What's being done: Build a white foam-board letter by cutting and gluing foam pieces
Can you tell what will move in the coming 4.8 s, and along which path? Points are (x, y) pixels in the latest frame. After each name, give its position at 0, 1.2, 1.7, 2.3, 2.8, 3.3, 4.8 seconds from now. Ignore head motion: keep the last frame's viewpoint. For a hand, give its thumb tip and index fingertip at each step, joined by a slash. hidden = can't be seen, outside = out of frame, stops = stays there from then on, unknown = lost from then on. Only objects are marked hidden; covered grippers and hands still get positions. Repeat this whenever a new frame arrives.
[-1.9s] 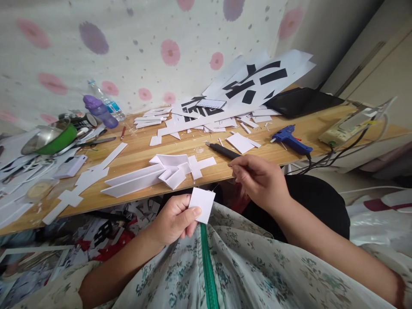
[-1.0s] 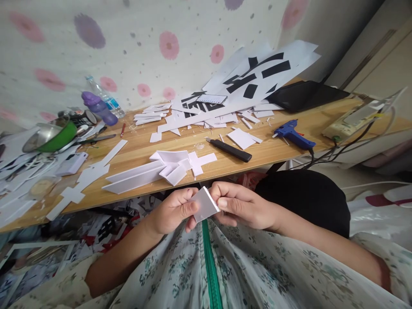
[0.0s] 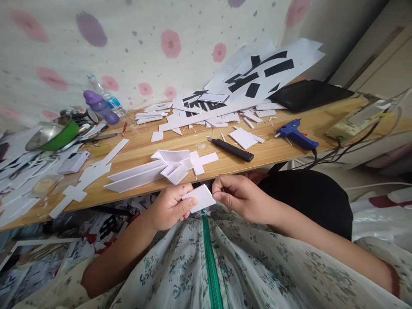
small white foam-board piece: (200, 198) (206, 203) (211, 203) (202, 180) (204, 186) (204, 191) (184, 183)
left hand: (198, 198)/(189, 207) (204, 202)/(193, 211) (208, 202)/(195, 211) (205, 182)/(202, 190) (202, 184)/(201, 203) (204, 196)/(203, 214) (177, 185)/(183, 183)
right hand: (212, 197)/(220, 201) (218, 184)/(219, 191) (217, 182)/(224, 193) (211, 185)/(218, 192) (212, 190)/(214, 200) (216, 195)/(219, 202) (198, 166)/(197, 168)

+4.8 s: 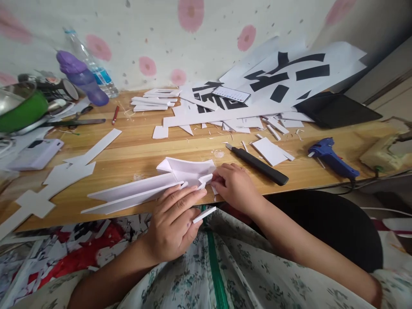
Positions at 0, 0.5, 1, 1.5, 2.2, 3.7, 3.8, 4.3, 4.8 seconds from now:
right hand: (215, 182)/(213, 184) (216, 180)/(212, 182) (214, 180)/(213, 184) (214, 184)/(210, 183) (217, 183)/(212, 185) (214, 191)/(212, 194) (215, 191)/(214, 196) (215, 191)/(214, 198) (216, 192)/(216, 200)

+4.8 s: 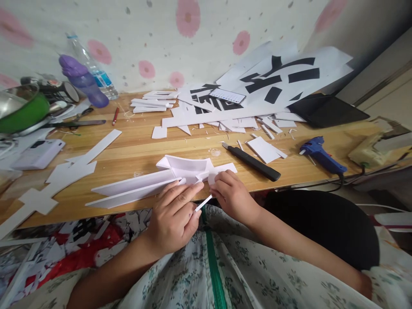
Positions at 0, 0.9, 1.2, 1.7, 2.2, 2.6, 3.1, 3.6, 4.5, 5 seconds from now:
right hand: (212, 188)/(213, 196) (213, 188)/(212, 193) (212, 188)/(210, 190) (212, 188)/(210, 191) (213, 188)/(210, 191) (213, 188)/(211, 190) (217, 186)/(214, 186) (215, 188)/(215, 194) (215, 181)/(214, 185) (224, 200)/(216, 198)

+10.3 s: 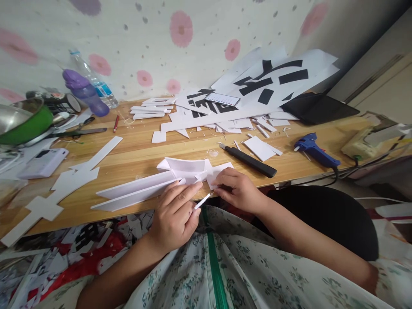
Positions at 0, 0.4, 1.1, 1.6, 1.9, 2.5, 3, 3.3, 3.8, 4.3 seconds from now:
right hand: (216, 190)/(212, 191) (216, 189)/(214, 194) (216, 187)/(212, 191) (214, 189)/(210, 189) (214, 191)/(214, 196) (214, 187)/(213, 194) (216, 185)/(213, 187) (226, 199)/(220, 202) (221, 219)/(212, 208) (220, 193)/(213, 186)

